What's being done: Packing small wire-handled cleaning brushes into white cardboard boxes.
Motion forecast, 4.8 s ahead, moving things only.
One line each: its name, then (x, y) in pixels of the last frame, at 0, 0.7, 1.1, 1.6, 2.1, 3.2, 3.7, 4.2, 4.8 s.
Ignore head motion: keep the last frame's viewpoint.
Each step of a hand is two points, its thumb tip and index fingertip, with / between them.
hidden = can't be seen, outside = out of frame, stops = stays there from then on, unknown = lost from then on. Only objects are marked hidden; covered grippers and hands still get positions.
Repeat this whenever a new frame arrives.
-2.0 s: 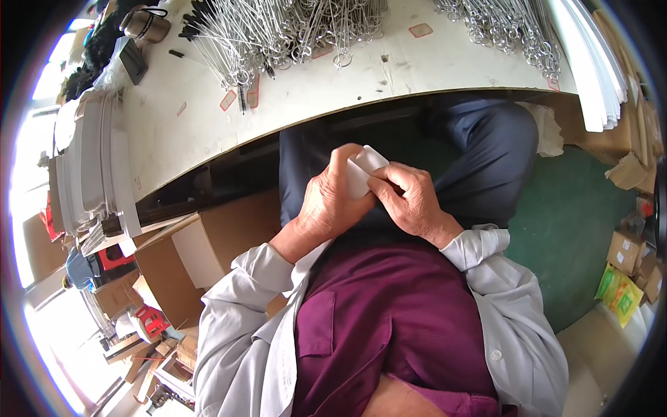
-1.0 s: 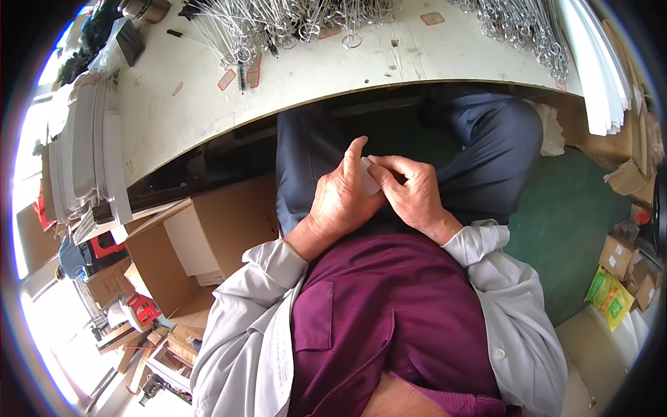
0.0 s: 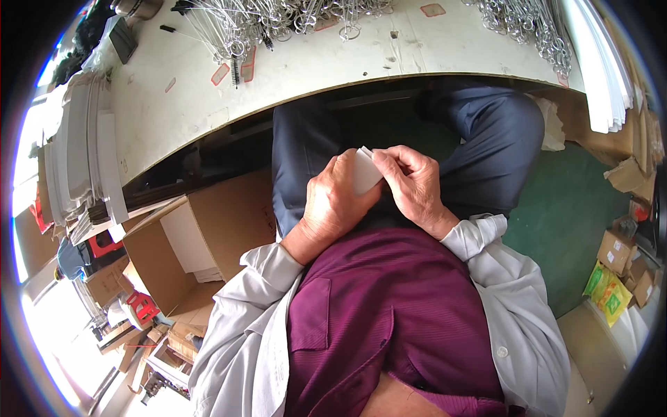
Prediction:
long white cardboard box: (365, 173) (355, 169) (240, 175) (167, 136) (163, 123) stops
set of black-bristled wire brushes: (350, 14) (350, 14) (350, 14) (350, 14) outside outside outside (430, 8) (436, 24)
left hand: (378, 182)/(356, 152) (369, 176)/(351, 147) (267, 150)/(238, 129) (200, 67)/(180, 75) (320, 35)/(308, 41) (364, 43)/(361, 21) (383, 66)/(385, 63) (389, 76)/(386, 89) (402, 108)/(399, 108)
right hand: (375, 158)/(376, 160) (366, 171)/(362, 144) (392, 104)/(392, 90) (407, 55)/(410, 51) (348, 47)/(358, 35) (391, 8)/(379, 22) (391, 28)/(383, 37) (411, 26)/(396, 31) (435, 8)/(414, 5)

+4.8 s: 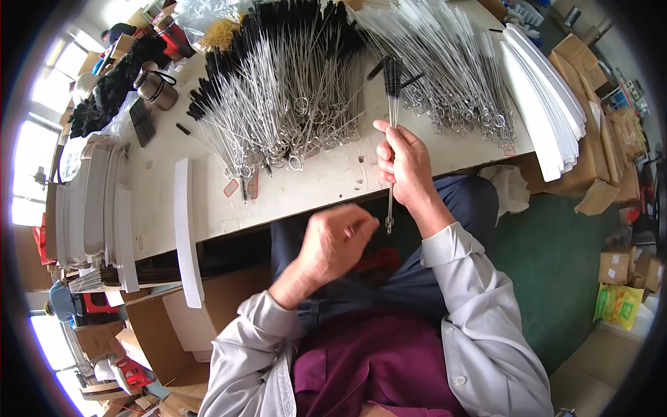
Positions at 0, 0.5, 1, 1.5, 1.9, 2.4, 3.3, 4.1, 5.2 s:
set of black-bristled wire brushes: (393, 141) (396, 137) (451, 166) (459, 152) (457, 146) (453, 145) (450, 145) (452, 145) (444, 88)
thin black-tipped wire brush: (352, 98) (376, 91) (377, 76) (421, 80) stops
left hand: (370, 219)/(368, 218) (338, 110)/(339, 111) (345, 106)/(330, 101) (341, 107)/(326, 100) (390, 102)/(389, 92) (434, 121)/(420, 106) (416, 111)/(415, 109) (413, 111)/(417, 101) (410, 97)/(408, 92)
right hand: (391, 126)/(376, 124) (394, 129)/(376, 129) (451, 160)/(432, 158) (462, 145)/(446, 143) (459, 139)/(444, 136) (455, 141)/(439, 138) (453, 140)/(437, 139) (455, 140)/(437, 139) (445, 75)/(432, 78)

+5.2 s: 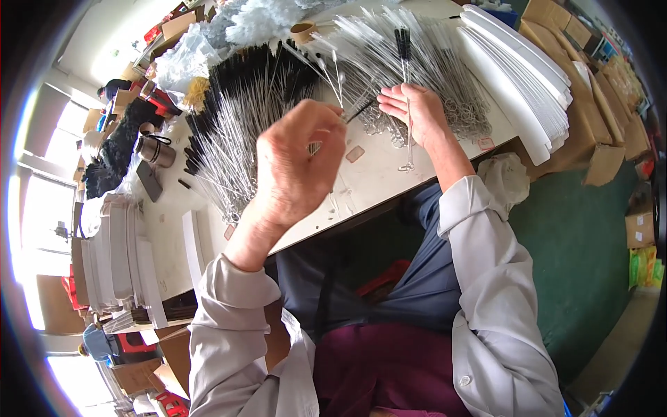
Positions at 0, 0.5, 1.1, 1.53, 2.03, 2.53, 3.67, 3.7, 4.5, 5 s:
long white cardboard box: (194, 261) (194, 261) (194, 261) (194, 261) (194, 261) (194, 261) (198, 270) (197, 272) (190, 276) (195, 278)
set of black-bristled wire brushes: (407, 96) (409, 98) (333, 214) (327, 219) (323, 229) (330, 234) (312, 267) (311, 272) (312, 287) (315, 282)
set of white-bristled wire brushes: (331, 92) (275, 120) (309, 223) (316, 227) (310, 233) (328, 235) (311, 269) (309, 273) (313, 288) (316, 283)
left hand: (339, 130)/(337, 126) (164, 99)/(189, 93) (240, 158)/(254, 164) (257, 185)/(257, 187) (246, 193)/(244, 194) (217, 245)/(201, 237) (189, 245)/(194, 231) (187, 245)/(190, 231) (184, 245)/(196, 232) (191, 245)/(204, 234)
right hand: (402, 83)/(391, 90) (402, 82)/(391, 91) (322, 202)/(314, 221) (331, 224)/(321, 238) (328, 236)/(322, 248) (328, 237)/(327, 248) (320, 273)/(325, 282) (319, 276)/(324, 285) (321, 291)/(331, 301) (321, 283)/(331, 285)

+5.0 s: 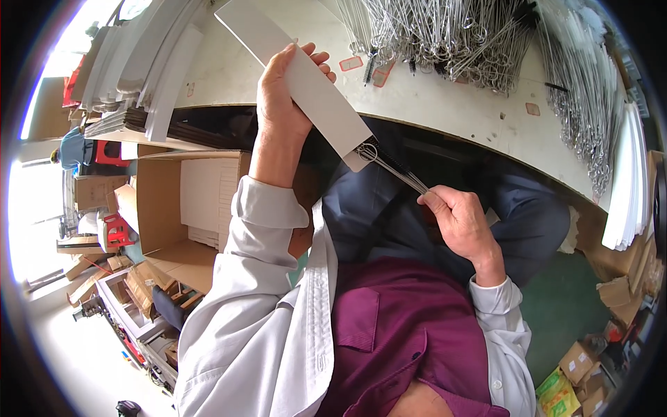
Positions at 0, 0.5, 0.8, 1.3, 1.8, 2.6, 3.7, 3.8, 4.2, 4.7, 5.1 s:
long white cardboard box: (298, 81) (349, 91) (325, 99) (396, 125) (395, 172) (398, 201) (426, 200) (421, 201) (423, 201) (427, 198) (437, 196)
set of black-bristled wire brushes: (414, 185) (401, 163) (396, 161) (399, 157) (420, 174) (449, 198) (443, 179) (443, 181) hidden hidden hidden
set of white-bristled wire brushes: (414, 187) (403, 166) (405, 170) (405, 162) (424, 175) (450, 194) (443, 179) (443, 181) hidden hidden hidden
left hand: (291, 46)/(313, 46) (324, 64)/(348, 67) (286, 67)/(308, 68) (365, 108)/(384, 117) (398, 200)/(424, 159) (405, 210)/(409, 181) unknown
right hand: (427, 192)/(425, 198) (407, 172)/(406, 182) (435, 188)/(435, 190) (428, 162)/(430, 179) (426, 177)/(435, 178) (469, 174)/(464, 177) (445, 187)/(452, 183) (444, 188)/(450, 185) (438, 188)/(441, 178) (449, 196)/(443, 177) (446, 196)/(435, 183)

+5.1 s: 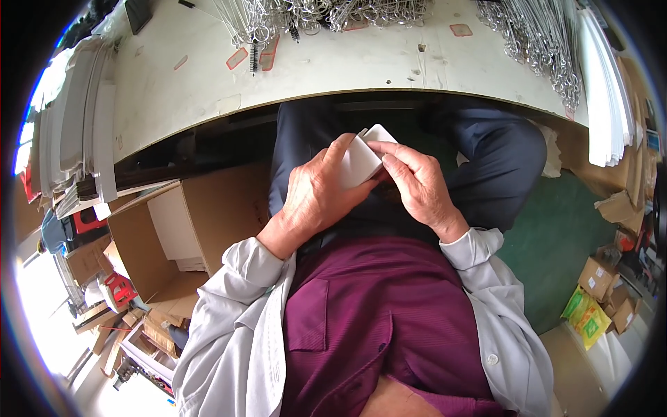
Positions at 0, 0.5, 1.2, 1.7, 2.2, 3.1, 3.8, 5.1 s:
long white cardboard box: (354, 167) (360, 163) (361, 168) (369, 168) (368, 172) (356, 168) (359, 168) hidden
left hand: (369, 180)/(351, 136) (376, 179)/(363, 129) (374, 178)/(361, 143) (378, 178)/(365, 144) (372, 179)/(364, 151) (366, 180)/(348, 148) (362, 177)/(350, 157) (128, 122)/(116, 113)
right hand: (382, 158)/(367, 146) (387, 150)/(380, 158) (377, 161)/(371, 147) (375, 152)/(376, 151) (377, 150)/(380, 161) (363, 175)/(365, 149) (362, 174)/(355, 145) (399, 70)/(396, 64)

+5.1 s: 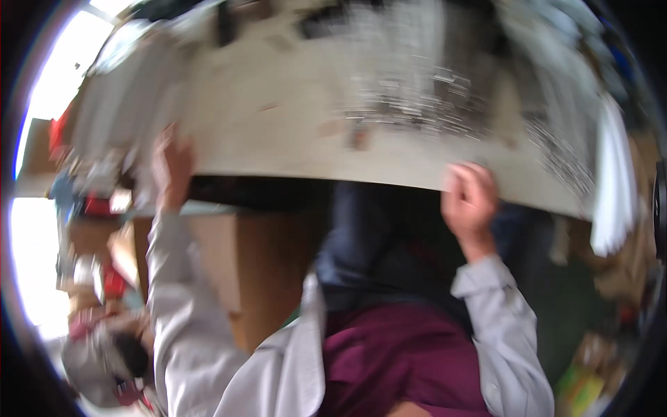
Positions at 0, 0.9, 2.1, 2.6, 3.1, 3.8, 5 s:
flat white box blank: hidden (611, 176) (603, 182) (447, 175) (395, 190) (383, 194) (385, 195)
left hand: (185, 138)/(176, 124) (258, 121)/(257, 116) (251, 127)/(249, 120) (428, 236)/(454, 195) (425, 209)/(448, 168) (419, 210)/(443, 174) (430, 217)/(445, 180)
right hand: (455, 174)/(454, 168) (587, 223)/(606, 215) (602, 222)/(619, 219) (504, 237)/(519, 205) (479, 218)/(496, 191) (469, 208)/(471, 199) (459, 219)/(470, 183)

